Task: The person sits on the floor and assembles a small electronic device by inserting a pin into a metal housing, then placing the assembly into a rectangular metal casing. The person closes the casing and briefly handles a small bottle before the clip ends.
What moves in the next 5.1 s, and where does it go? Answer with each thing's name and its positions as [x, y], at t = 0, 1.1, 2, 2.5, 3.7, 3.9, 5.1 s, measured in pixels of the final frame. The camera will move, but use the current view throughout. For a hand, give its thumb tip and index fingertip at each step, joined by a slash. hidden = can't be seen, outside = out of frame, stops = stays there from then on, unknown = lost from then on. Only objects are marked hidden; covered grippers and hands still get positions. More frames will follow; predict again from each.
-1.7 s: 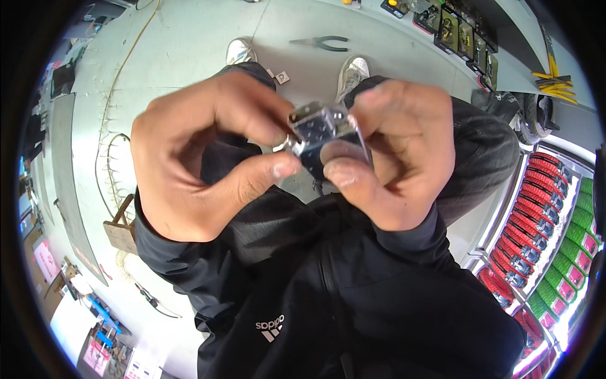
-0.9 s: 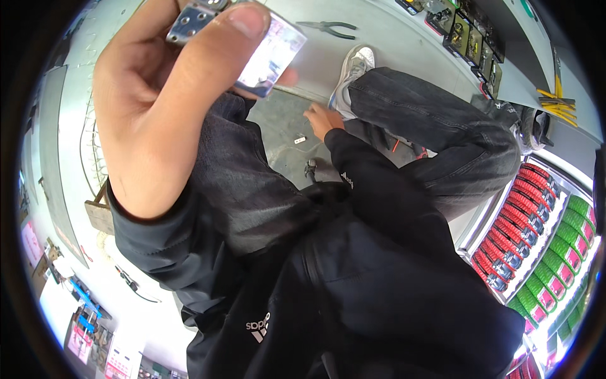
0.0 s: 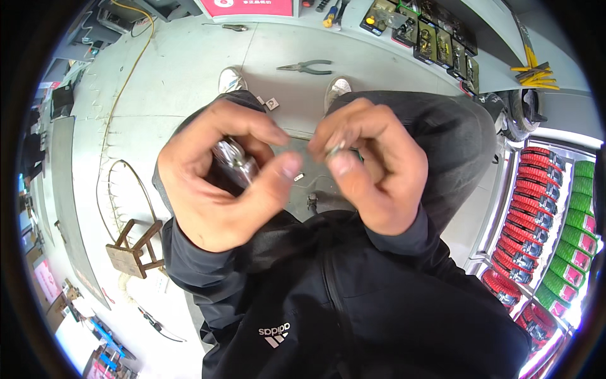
chrome lighter insert: [236, 163] [256, 155] [270, 170] [283, 180] [289, 190] [299, 193] [298, 185]
thin flint spring with brass screw: [339, 149] [337, 177] [336, 182] [346, 182] [337, 180] [336, 181] [346, 186]
tiny brass pin tip: hidden [335, 159] [323, 172] hidden hidden hidden hidden
left hand: [288, 154]/[267, 140] [299, 152]/[293, 136] [319, 180]/[301, 166] [315, 188]/[306, 172] [327, 183]/[315, 166] [325, 180]/[315, 169] [340, 176]/[308, 187]
right hand: [327, 159]/[334, 146] [342, 182]/[335, 181] [345, 184]/[336, 189] [338, 190]/[343, 181] [343, 189]/[349, 186] [343, 188]/[346, 186] [344, 191]/[350, 180]

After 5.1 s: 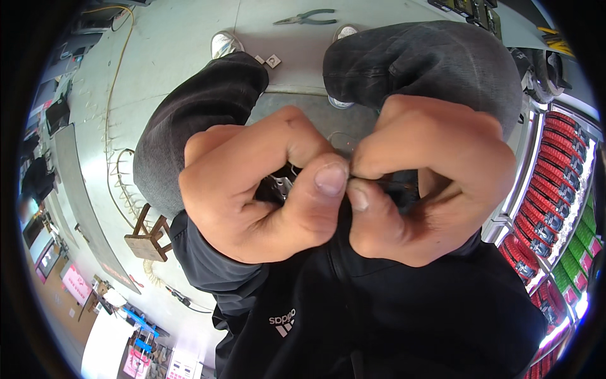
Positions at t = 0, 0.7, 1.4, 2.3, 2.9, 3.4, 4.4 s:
chrome lighter insert: [281, 184] hidden hidden [282, 205] hidden hidden [272, 195]
thin flint spring with brass screw: [358, 177] [355, 184] [353, 190] [363, 173] [362, 184] [366, 182] [353, 171]
tiny brass pin tip: hidden hidden hidden [355, 172] [360, 185] [365, 182] [341, 169]
left hand: [345, 170]/[301, 179] [346, 188]/[334, 177] [334, 193]/[320, 185] [345, 179]/[286, 154] [342, 188]/[288, 179] [355, 201]/[287, 183] [323, 167]/[300, 141]
right hand: [355, 181]/[362, 168] [369, 192]/[374, 176] [341, 200]/[352, 178] [366, 191]/[373, 159] [379, 190]/[364, 162] [372, 198]/[361, 170] [369, 165]/[351, 170]

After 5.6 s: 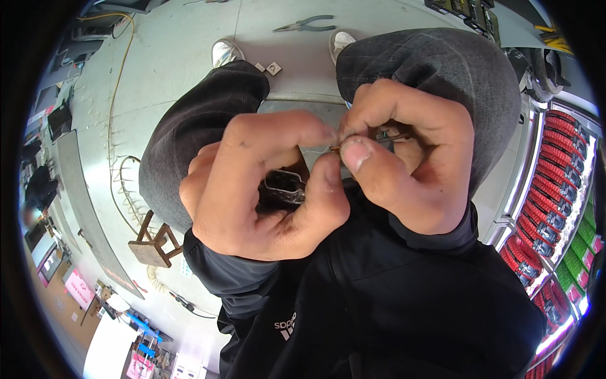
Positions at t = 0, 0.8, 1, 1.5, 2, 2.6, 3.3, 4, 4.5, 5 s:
chrome lighter insert: [284, 187] [273, 186] [270, 185] [261, 184] [277, 183] [277, 185] [284, 179] [289, 174] [285, 178] [284, 178]
thin flint spring with brass screw: [379, 141] [382, 156] [382, 158] [380, 148] [371, 145] [371, 141] [370, 131] [373, 122] [375, 115] [374, 124]
tiny brass pin tip: [334, 149] [326, 152] [324, 152] [317, 155] [335, 149] [340, 142] hidden hidden [340, 134] [338, 134]
left hand: [308, 149]/[306, 133] [332, 152]/[319, 148] [330, 156]/[314, 154] [298, 162]/[284, 130] [316, 160]/[298, 125] [314, 142]/[310, 125] [304, 135]/[306, 123] [316, 132]/[310, 117] [320, 144]/[313, 127] [318, 143]/[310, 125]
right hand: [358, 157]/[355, 151] [350, 172]/[354, 160] [352, 173]/[357, 163] [362, 173]/[361, 141] [353, 167]/[356, 131] [358, 154]/[355, 129] [355, 140]/[354, 129] [355, 135]/[343, 110] [369, 123]/[359, 107] [356, 136]/[351, 112]

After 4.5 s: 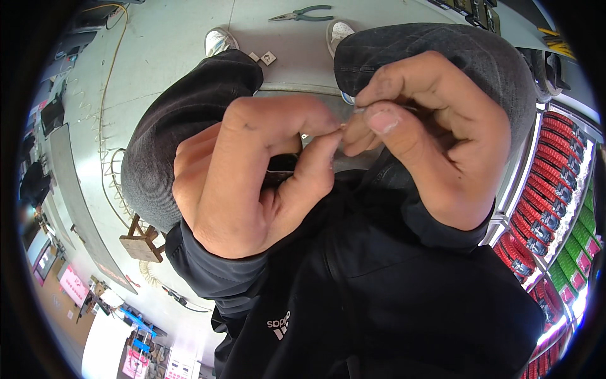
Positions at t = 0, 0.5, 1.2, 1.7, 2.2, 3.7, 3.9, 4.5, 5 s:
chrome lighter insert: [279, 173] [278, 174] [279, 183] [287, 189] hidden hidden hidden hidden hidden
thin flint spring with brass screw: [383, 106] [381, 116] [383, 127] [385, 134] hidden [421, 142] [425, 141] hidden hidden
tiny brass pin tip: [343, 125] [341, 126] hidden hidden hidden [358, 146] hidden hidden hidden
left hand: [319, 136]/[313, 116] [317, 135]/[310, 115] [322, 140]/[316, 121] [312, 148]/[313, 132] [309, 152]/[320, 133] [329, 148]/[315, 130] [334, 146]/[321, 131] [336, 125]/[339, 118] [336, 132]/[344, 115]
right hand: [377, 114]/[365, 95] [361, 129]/[356, 101] [360, 134]/[353, 111] [359, 139]/[360, 123] [365, 132]/[358, 138] [385, 139]/[373, 143] [386, 137]/[377, 149] [391, 107]/[374, 135] [379, 105]/[370, 150]

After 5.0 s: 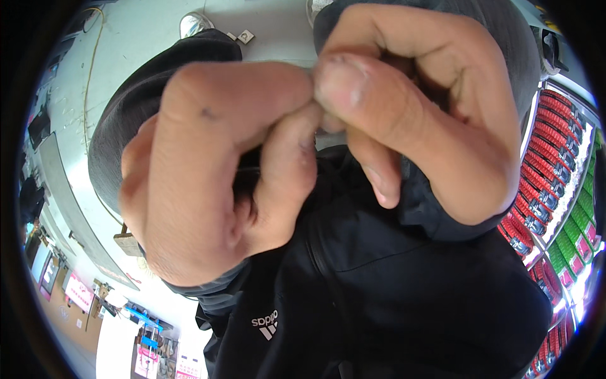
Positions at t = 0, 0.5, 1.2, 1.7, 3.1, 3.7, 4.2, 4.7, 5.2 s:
chrome lighter insert: hidden [240, 144] [231, 131] [260, 104] hidden hidden [173, 34] stops
thin flint spring with brass screw: hidden hidden hidden hidden hidden [320, 114] [287, 72] [267, 70] [291, 99]
tiny brass pin tip: hidden [306, 76] [284, 63] hidden hidden hidden [227, 85] hidden hidden
left hand: [278, 92]/[286, 70] [267, 83]/[271, 56] [259, 72]/[255, 56] [282, 74]/[269, 74] [302, 21]/[293, 66] [160, 138]/[232, 105] [181, 116]/[175, 105] [230, 93]/[184, 97] [224, 89]/[208, 115]
right hand: [326, 45]/[329, 114] [329, 46]/[316, 100] [327, 39]/[304, 35] [296, 60]/[298, 57] [334, 55]/[336, 46] [369, 109]/[399, 47] [331, 50]/outside [311, 50]/outside [318, 75]/[337, 43]

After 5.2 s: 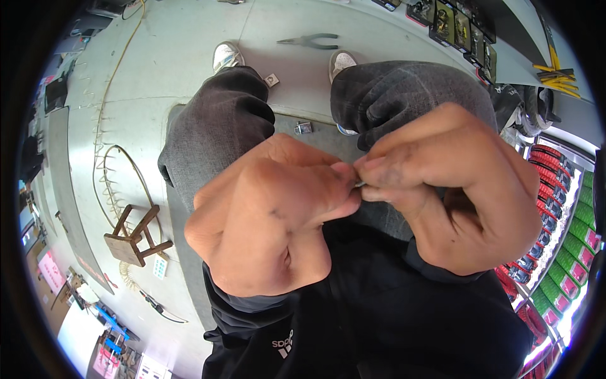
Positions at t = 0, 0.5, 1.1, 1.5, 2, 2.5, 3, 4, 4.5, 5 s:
thin flint spring with brass screw: [361, 185] [359, 196] [363, 196] [367, 196] [395, 180] [399, 184] [362, 186] [397, 165] [396, 179] [402, 178]
tiny brass pin tip: hidden hidden hidden hidden [355, 185] [357, 183] [357, 179] [356, 172] hidden hidden
left hand: [327, 171]/[311, 181] [328, 166]/[316, 192] [320, 211]/[332, 229] [345, 187]/[332, 187] [330, 176]/[329, 171] [358, 185]/[325, 181] [349, 190]/[322, 187] [356, 175]/[330, 163] [362, 191]/[322, 174] [364, 193]/[324, 184]
right hand: [369, 168]/[389, 162] [372, 179]/[387, 172] [385, 220]/[383, 194] [404, 190]/[383, 167] [375, 173]/[396, 152] [367, 175]/[392, 155] [359, 174]/[381, 162] [397, 161]/[388, 157] [383, 172]/[391, 157] [381, 178]/[386, 157]

